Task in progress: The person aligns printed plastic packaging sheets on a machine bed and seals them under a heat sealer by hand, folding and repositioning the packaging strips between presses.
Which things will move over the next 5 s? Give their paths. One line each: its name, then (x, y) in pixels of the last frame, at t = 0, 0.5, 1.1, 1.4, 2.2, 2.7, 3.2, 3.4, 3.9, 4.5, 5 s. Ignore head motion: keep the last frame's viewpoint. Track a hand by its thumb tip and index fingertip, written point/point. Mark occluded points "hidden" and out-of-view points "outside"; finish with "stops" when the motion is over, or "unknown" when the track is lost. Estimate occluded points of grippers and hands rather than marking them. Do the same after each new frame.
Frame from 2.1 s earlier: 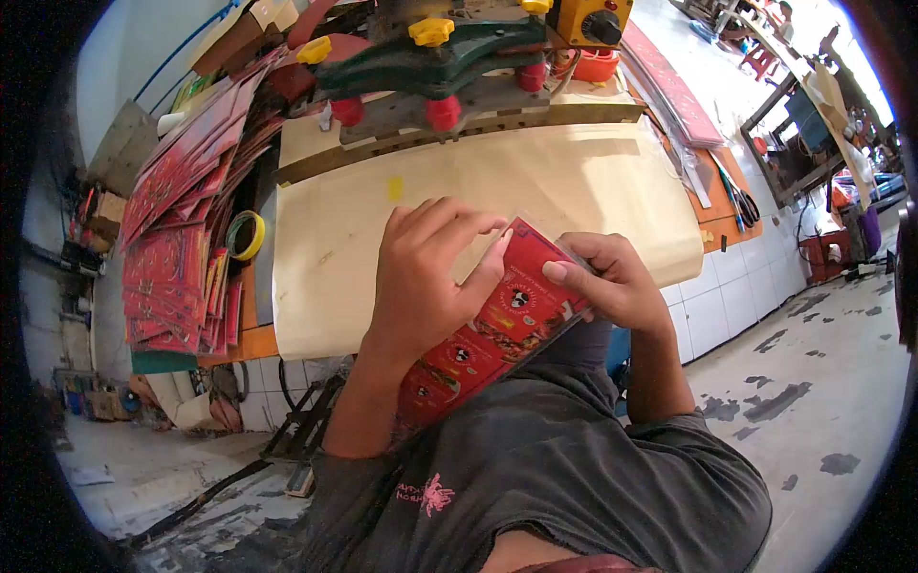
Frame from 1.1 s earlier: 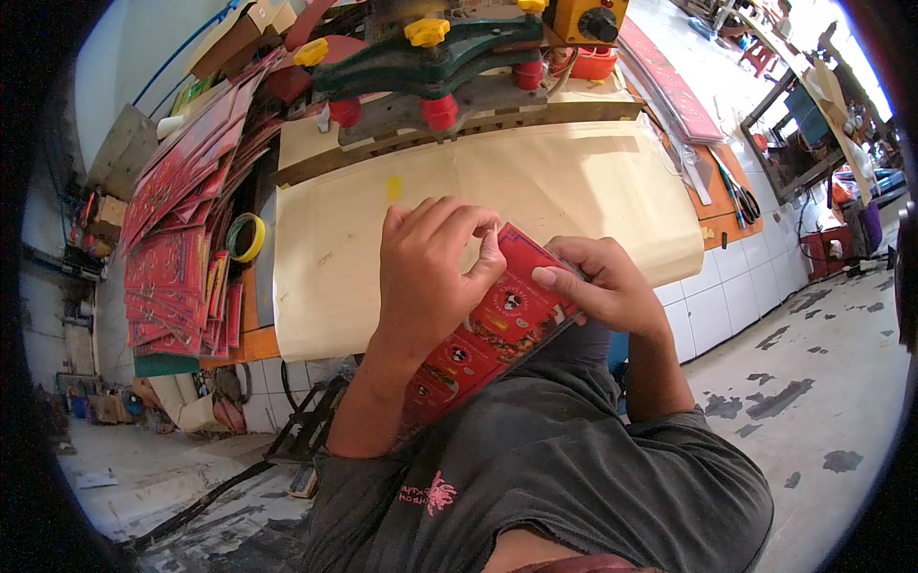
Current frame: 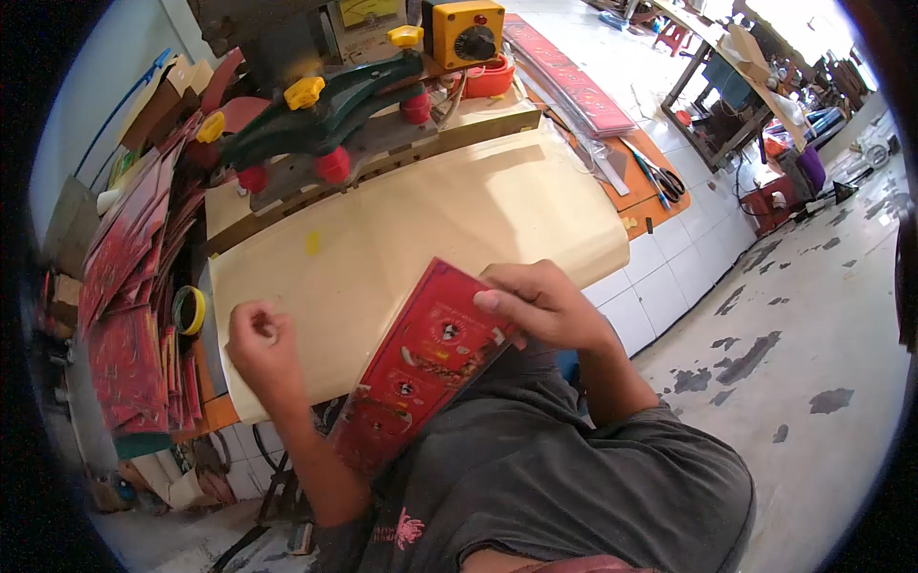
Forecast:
long red printed packaging strip in clear plastic: (420, 370) (532, 305) (530, 273) (483, 274) (530, 261) (484, 287) (404, 340) (320, 322) (193, 413) (311, 316) (379, 276)
left hand: (274, 320)/(265, 313) (166, 452)/(165, 455) (198, 395)/(203, 386) (276, 352)/(296, 349) (154, 423)/(151, 413) (172, 422)/(155, 420) (392, 361)/(384, 330) (300, 345)/(294, 326) (106, 419)/(106, 392) (149, 400)/(147, 382) (208, 364)/(201, 356)
right hand: (482, 294)/(486, 314) (707, 182)/(686, 175) (698, 187)/(679, 176) (685, 191)/(667, 182) (709, 197)/(691, 184) (665, 162)/(642, 145) (497, 187)/(477, 209) (483, 237)/(445, 227) (452, 401)/(399, 359) (524, 217)/(510, 220) (608, 184)/(582, 169)

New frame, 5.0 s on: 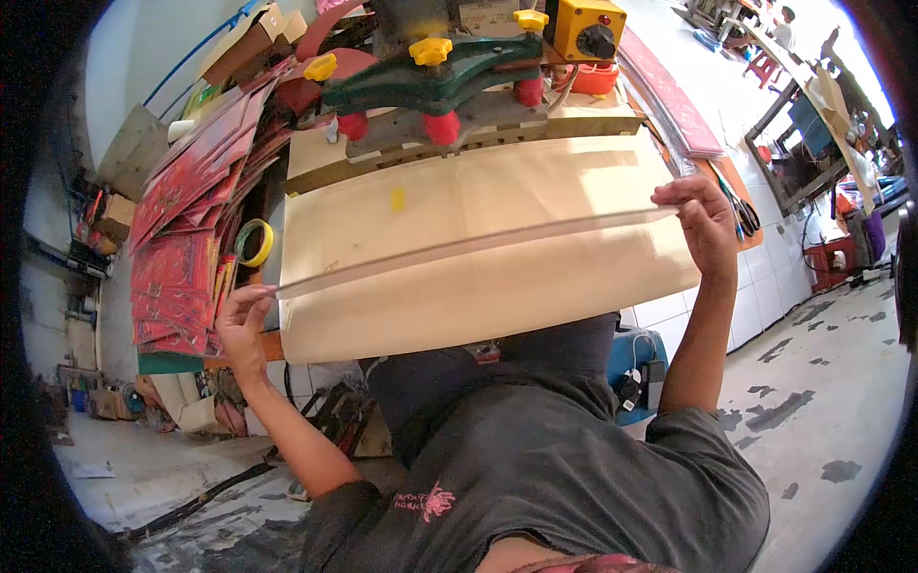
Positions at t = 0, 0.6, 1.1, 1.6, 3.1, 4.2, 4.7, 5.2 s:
long red printed packaging strip in clear plastic: (473, 244) (465, 213) (465, 216) (476, 224) (496, 278) (482, 229) (478, 197) (468, 184)
left hand: (266, 298)/(261, 289) (275, 273)/(273, 277) (288, 286)/(286, 279) (272, 275)/(272, 277) (277, 265)/(289, 273) (274, 263)/(280, 266) (306, 228)/(296, 211) (304, 215)/(300, 212)
right hand: (701, 203)/(678, 184) (662, 189)/(661, 183) (662, 199)/(657, 194) (672, 200)/(661, 188) (698, 199)/(683, 196) (673, 198)/(661, 196) (635, 178)/(637, 160) (624, 162)/(621, 158)

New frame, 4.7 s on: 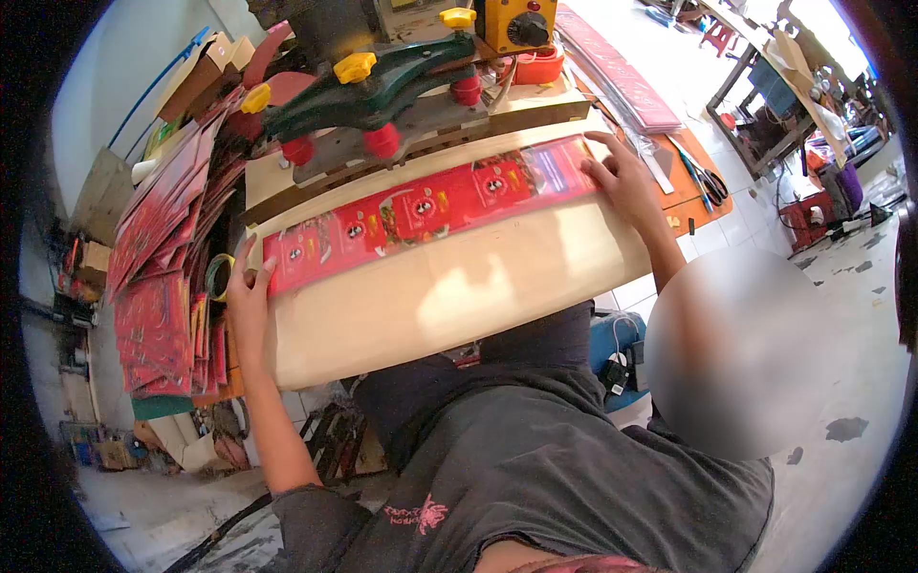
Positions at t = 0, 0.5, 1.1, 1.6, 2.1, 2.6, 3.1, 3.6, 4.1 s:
long red printed packaging strip in clear plastic: (427, 205) (417, 193) (402, 200) (394, 206) (398, 204) (416, 195) (414, 195) (400, 203) (397, 204)
left hand: (267, 257)/(257, 242) (264, 245)/(261, 242) (262, 246)/(259, 244) (262, 251)/(261, 248) (263, 250)/(263, 246) (264, 247)/(262, 244) (264, 248)/(261, 244) (259, 271)/(259, 267) (268, 280)/(265, 272)
right hand: (587, 163)/(588, 144) (575, 148)/(573, 144) (571, 149)/(574, 142) (568, 147)/(569, 141) (569, 147)/(572, 143) (573, 150)/(573, 146) (571, 146)/(574, 145) (585, 159)/(580, 149) (584, 169)/(579, 159)

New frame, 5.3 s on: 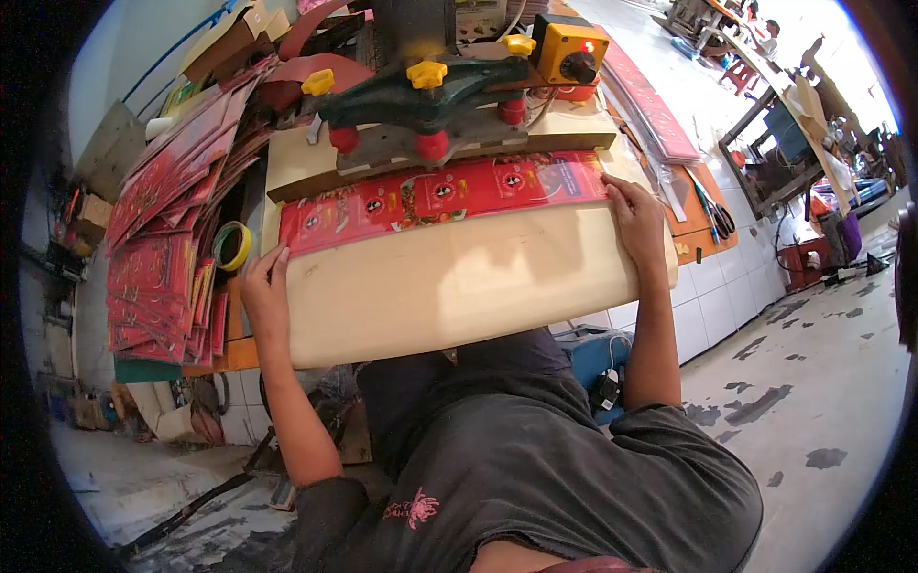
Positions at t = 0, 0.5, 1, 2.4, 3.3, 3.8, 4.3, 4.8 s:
long red printed packaging strip in clear plastic: (442, 193) (439, 193) (438, 194) (442, 192) (441, 193) (446, 204) (458, 324) (449, 341)
left hand: (284, 253)/(280, 246) (283, 254)/(279, 247) (284, 253)/(280, 246) (290, 217)/(286, 208) (284, 214)/(277, 207) (276, 231)/(267, 221) (220, 364)/(210, 353) (471, 255)/(474, 224)
right hand: (613, 189)/(609, 177) (613, 189)/(609, 178) (614, 189)/(609, 179) (598, 163)/(597, 158) (602, 160)/(601, 148) (613, 165)/(615, 151) (615, 227)/(594, 236) (518, 268)/(520, 275)

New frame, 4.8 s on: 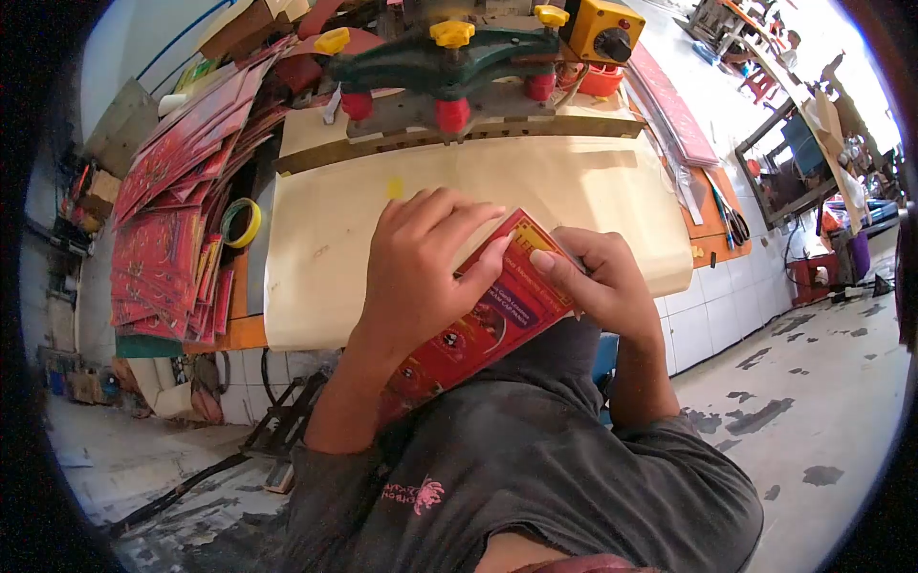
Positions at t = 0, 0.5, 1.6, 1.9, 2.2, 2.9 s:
long red printed packaging strip in clear plastic: (462, 329) (464, 329) (611, 307) (593, 273) (574, 243) (563, 260)
left hand: (491, 241)/(496, 209) (495, 229)/(498, 211) (147, 364)/(143, 370) (194, 316)/(155, 303) (347, 272)/(321, 230) (359, 258)/(374, 254)
right hand: (539, 258)/(538, 266) (531, 263)/(533, 271) (777, 240)/(765, 221) (758, 236)/(745, 218) (749, 227)/(735, 212) (754, 231)/(739, 212)

